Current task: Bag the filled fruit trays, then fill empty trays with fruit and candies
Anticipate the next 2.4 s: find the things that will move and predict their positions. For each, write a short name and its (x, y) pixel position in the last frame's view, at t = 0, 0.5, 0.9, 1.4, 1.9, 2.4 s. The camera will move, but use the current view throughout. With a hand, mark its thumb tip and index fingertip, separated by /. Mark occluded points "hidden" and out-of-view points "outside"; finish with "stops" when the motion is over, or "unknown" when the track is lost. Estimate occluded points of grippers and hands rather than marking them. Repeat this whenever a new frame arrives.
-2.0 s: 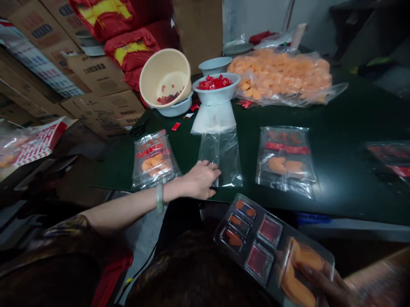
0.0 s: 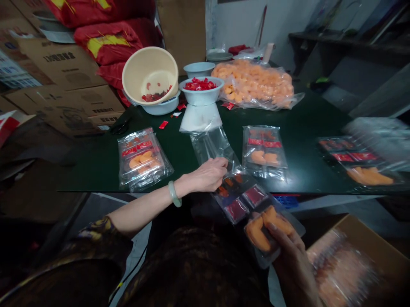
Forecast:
clear tray of fruit and candies: (251, 213) (239, 196) (238, 188) (229, 160) (265, 152) (271, 144)
clear plastic bag: (215, 153) (205, 151) (212, 148) (228, 157) (265, 150) (270, 145)
left hand: (221, 177)/(221, 182) (215, 172)/(216, 176) (221, 176)/(224, 180) (241, 192)/(243, 196) (258, 155)/(254, 154) (259, 163)/(260, 173)
right hand: (267, 222)/(263, 211) (254, 206)/(253, 195) (247, 197)/(249, 191) (240, 181)/(243, 179) (271, 171)/(263, 170) (262, 161)/(266, 163)

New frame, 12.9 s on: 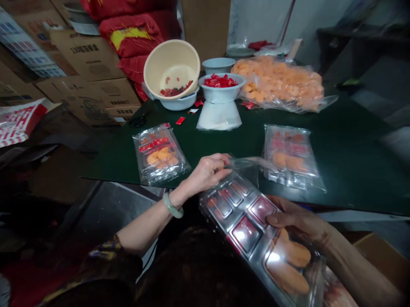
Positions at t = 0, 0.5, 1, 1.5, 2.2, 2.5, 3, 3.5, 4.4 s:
clear tray of fruit and candies: hidden (264, 223) (251, 220) (247, 221) (242, 211) (238, 214) (233, 221) (225, 190) (225, 153)
clear plastic bag: (245, 173) (224, 159) (233, 165) (235, 164) (241, 162) (235, 169) (233, 190) (227, 192) (226, 159)
left hand: (231, 171)/(218, 180) (231, 168)/(215, 170) (227, 181)/(221, 183) (220, 176)/(217, 180) (216, 166)/(220, 160) (209, 173)/(217, 169) (203, 208)/(213, 205) (199, 209)/(201, 216) (204, 186)/(198, 174)

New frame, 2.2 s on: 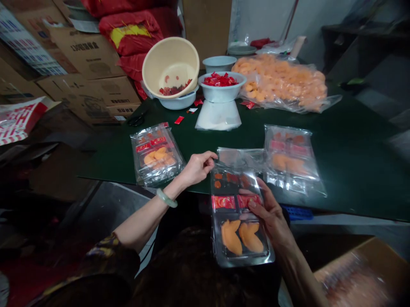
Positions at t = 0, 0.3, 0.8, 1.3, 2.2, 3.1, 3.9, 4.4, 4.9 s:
clear tray of fruit and candies: (239, 215) (235, 218) (229, 225) (221, 193) (223, 155) (221, 159) (293, 148) (265, 146) hidden
clear plastic bag: (240, 163) (233, 170) (231, 192) (225, 193) (225, 159) (220, 164) (286, 155) (281, 148) (281, 148)
left hand: (213, 167)/(218, 161) (206, 175)/(214, 171) (198, 211)/(208, 208) (194, 212)/(195, 219) (200, 188)/(194, 176) (217, 164)/(201, 153) (296, 159)/(274, 146) (140, 155)/(137, 155) (143, 157)/(139, 153)
right hand: (251, 201)/(257, 179) (248, 203)/(255, 185) (247, 216)/(249, 201) (255, 253)/(256, 223) (218, 177)/(221, 181) (245, 189)/(233, 188) (320, 186)/(313, 181) (172, 148)/(174, 155) (156, 147)/(166, 145)

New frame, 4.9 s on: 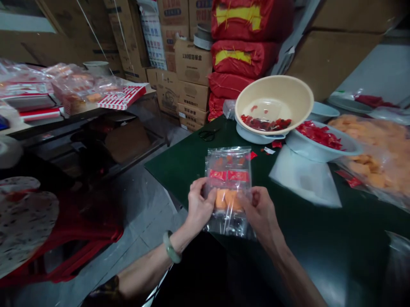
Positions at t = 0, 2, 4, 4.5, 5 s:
bagged fruit tray: (229, 188) (271, 216) outside outside outside
bagged fruit tray: hidden (225, 191) outside outside outside
left hand: (214, 189)/(211, 180) (214, 194)/(210, 185) outside unknown
right hand: (239, 192)/(247, 192) (281, 223)/(277, 215) outside outside unknown

